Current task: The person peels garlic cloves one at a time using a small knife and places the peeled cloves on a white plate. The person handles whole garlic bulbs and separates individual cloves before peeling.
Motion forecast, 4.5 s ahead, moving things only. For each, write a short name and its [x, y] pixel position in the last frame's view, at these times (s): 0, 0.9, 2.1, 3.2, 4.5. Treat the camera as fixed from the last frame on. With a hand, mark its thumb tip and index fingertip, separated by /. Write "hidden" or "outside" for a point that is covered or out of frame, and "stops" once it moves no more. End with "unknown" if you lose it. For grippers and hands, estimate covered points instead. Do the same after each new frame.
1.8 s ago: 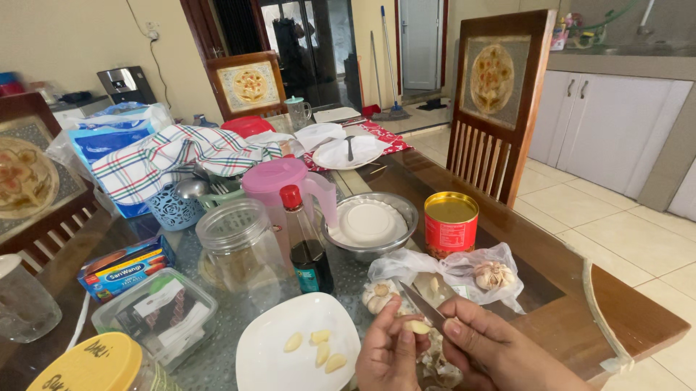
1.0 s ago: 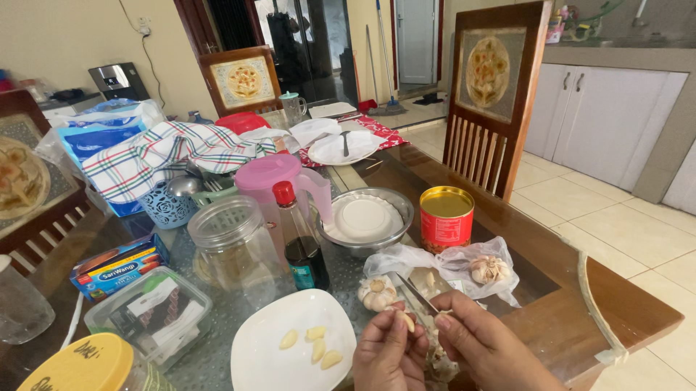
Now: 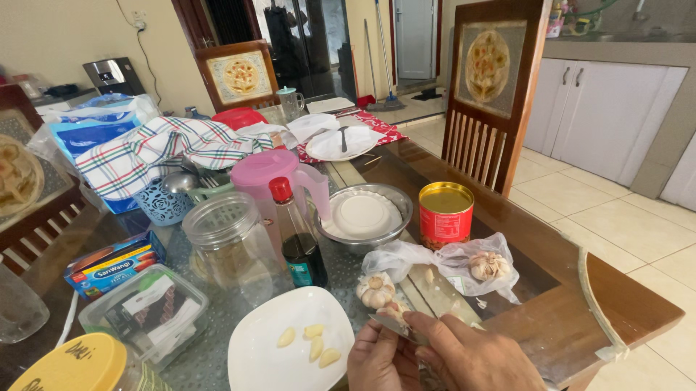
small knife: [396, 328] [410, 323] [398, 325] [403, 326] [411, 319]
right hand: [426, 355]/[412, 312] [426, 348]/[416, 309] [423, 350]/[410, 309] [424, 346]/[410, 309] [430, 341]/[411, 305]

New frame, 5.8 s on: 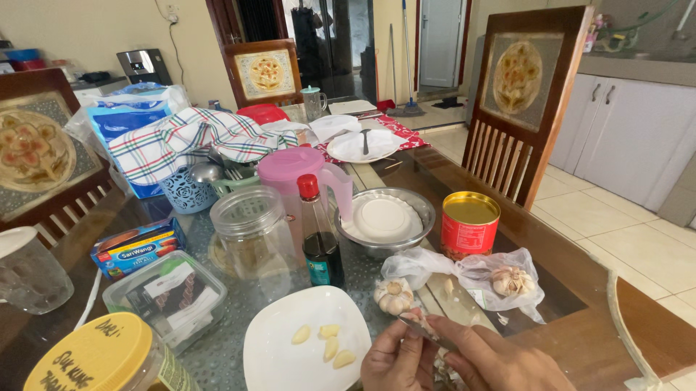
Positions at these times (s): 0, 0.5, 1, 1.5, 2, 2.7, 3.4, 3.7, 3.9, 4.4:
small knife: [424, 330] [434, 317] [428, 314] [423, 327] [433, 321] [420, 328] [434, 323] [436, 319] [435, 326] [416, 336]
slender garlic clove: [414, 316] [425, 325] [425, 324] [418, 323] [422, 330] [418, 320] [420, 324] [420, 325] [419, 327] [410, 325]
right hand: [452, 361]/[438, 320] [463, 347]/[443, 314] [459, 341]/[445, 309] [444, 350]/[440, 324] [464, 343]/[449, 330] [454, 322]/[445, 308] [461, 348]/[441, 326] [463, 342]/[446, 323] [450, 345]/[435, 318] [437, 354]/[429, 328]

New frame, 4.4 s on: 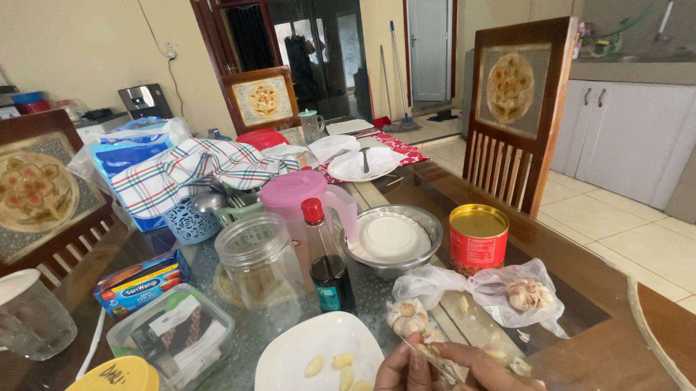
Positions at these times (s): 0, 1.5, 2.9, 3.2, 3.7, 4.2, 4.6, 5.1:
small knife: [433, 363] [446, 359] [417, 352] [439, 344] [429, 362] [433, 350] [435, 351] [438, 353]
right hand: [458, 382]/[446, 353] [462, 380]/[443, 350] [451, 386]/[443, 350] [473, 375]/[458, 351] [452, 387]/[446, 345] [458, 381]/[447, 347] stops

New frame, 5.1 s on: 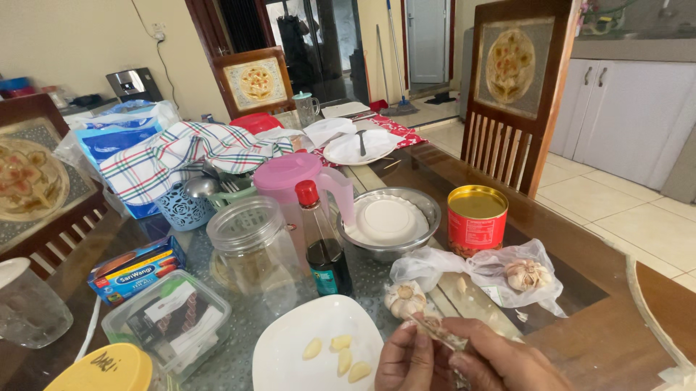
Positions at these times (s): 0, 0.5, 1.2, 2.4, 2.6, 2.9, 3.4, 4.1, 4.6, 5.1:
small knife: [437, 332] [421, 340] [439, 324] [457, 335] [446, 339] [441, 342] [441, 344] [449, 331] [486, 321] [479, 323]
slender garlic clove: [427, 325] [423, 330] [430, 333] [434, 333] [432, 328] [432, 332] [430, 333] [432, 336] [421, 343] [380, 364]
left hand: [423, 339]/[418, 322] [419, 339]/[419, 322] [417, 337]/[422, 322] [428, 341]/[432, 322] [429, 344]/[428, 324] [434, 348]/[428, 329] [430, 349]/[430, 330] [422, 343]/[436, 329] [421, 346]/[411, 325] [345, 367]/[334, 341]
right hand: [457, 358]/[444, 325] [450, 368]/[439, 330] [472, 353]/[456, 327] [476, 355]/[459, 323] [473, 367]/[459, 330] [470, 372]/[457, 334] [468, 372]/[450, 336] [481, 360]/[462, 330] [501, 347]/[494, 315] [508, 345]/[496, 329]

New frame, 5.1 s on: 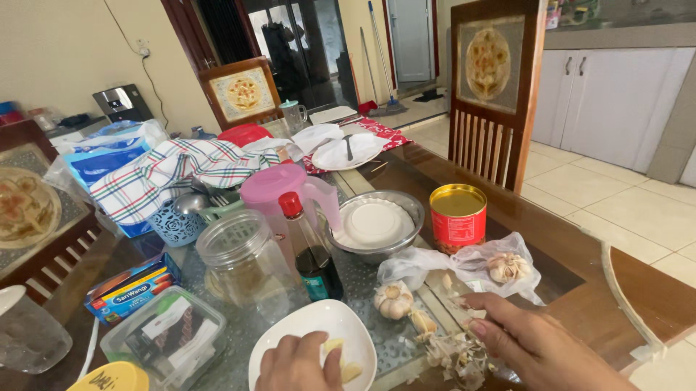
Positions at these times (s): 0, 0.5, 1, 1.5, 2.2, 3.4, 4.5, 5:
small knife: [457, 310] [473, 287] [471, 280] [465, 317] [416, 338] [435, 287] [450, 288] [411, 334]
slender garlic clove: [367, 354] [331, 376] stops
plump garlic clove: [422, 321] [428, 314] [434, 306] [453, 336] [422, 331] [450, 325] [436, 327] [418, 320]
left hand: [335, 359]/[324, 336] [424, 319]/[425, 313] [442, 305]/[436, 296] [442, 333]/[447, 334] [425, 335]/[428, 329] [439, 323]/[451, 313] [420, 324]/[426, 314] [404, 329]/[412, 314]
right hand: [482, 327]/[473, 314] [474, 318]/[470, 293] [471, 318]/[475, 301] [460, 352]/[471, 336] [439, 355]/[438, 313] [459, 305]/[450, 305] [466, 312]/[461, 278] [443, 351]/[429, 305]

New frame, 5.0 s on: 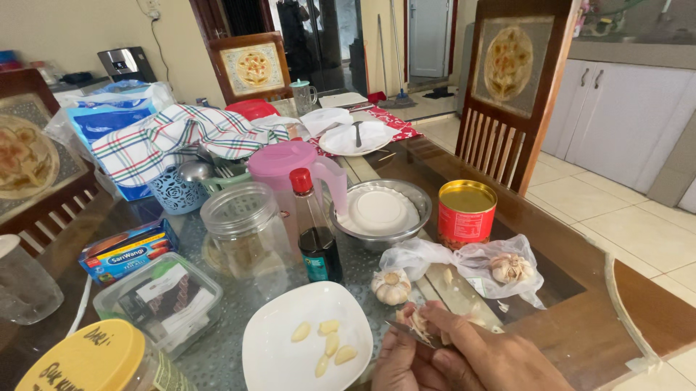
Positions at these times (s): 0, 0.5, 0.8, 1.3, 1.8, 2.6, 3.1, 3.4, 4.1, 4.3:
small knife: [411, 333] [423, 324] [436, 304] [432, 326] [430, 336] [428, 336] [432, 317] [445, 309] [459, 296] [471, 289]
plump garlic clove: [416, 319] [422, 319] [428, 326] [425, 320] [422, 319] [419, 318] [425, 328] [430, 327] [439, 338] [438, 341]
left hand: [401, 327]/[410, 312] [406, 331]/[414, 313] [412, 328]/[419, 312] [416, 334]/[415, 312] [416, 338]/[414, 310] [415, 337]/[414, 310] [417, 338]/[417, 312] [420, 340]/[422, 313] [431, 343]/[429, 319] [428, 344]/[428, 319]
right hand: [443, 354]/[433, 306] [451, 350]/[437, 315] [465, 336]/[451, 304] [458, 348]/[451, 309] [453, 358]/[445, 316] [451, 356]/[441, 316] [462, 347]/[446, 309] [469, 335]/[460, 300] [472, 334]/[466, 310] [473, 321]/[467, 320]

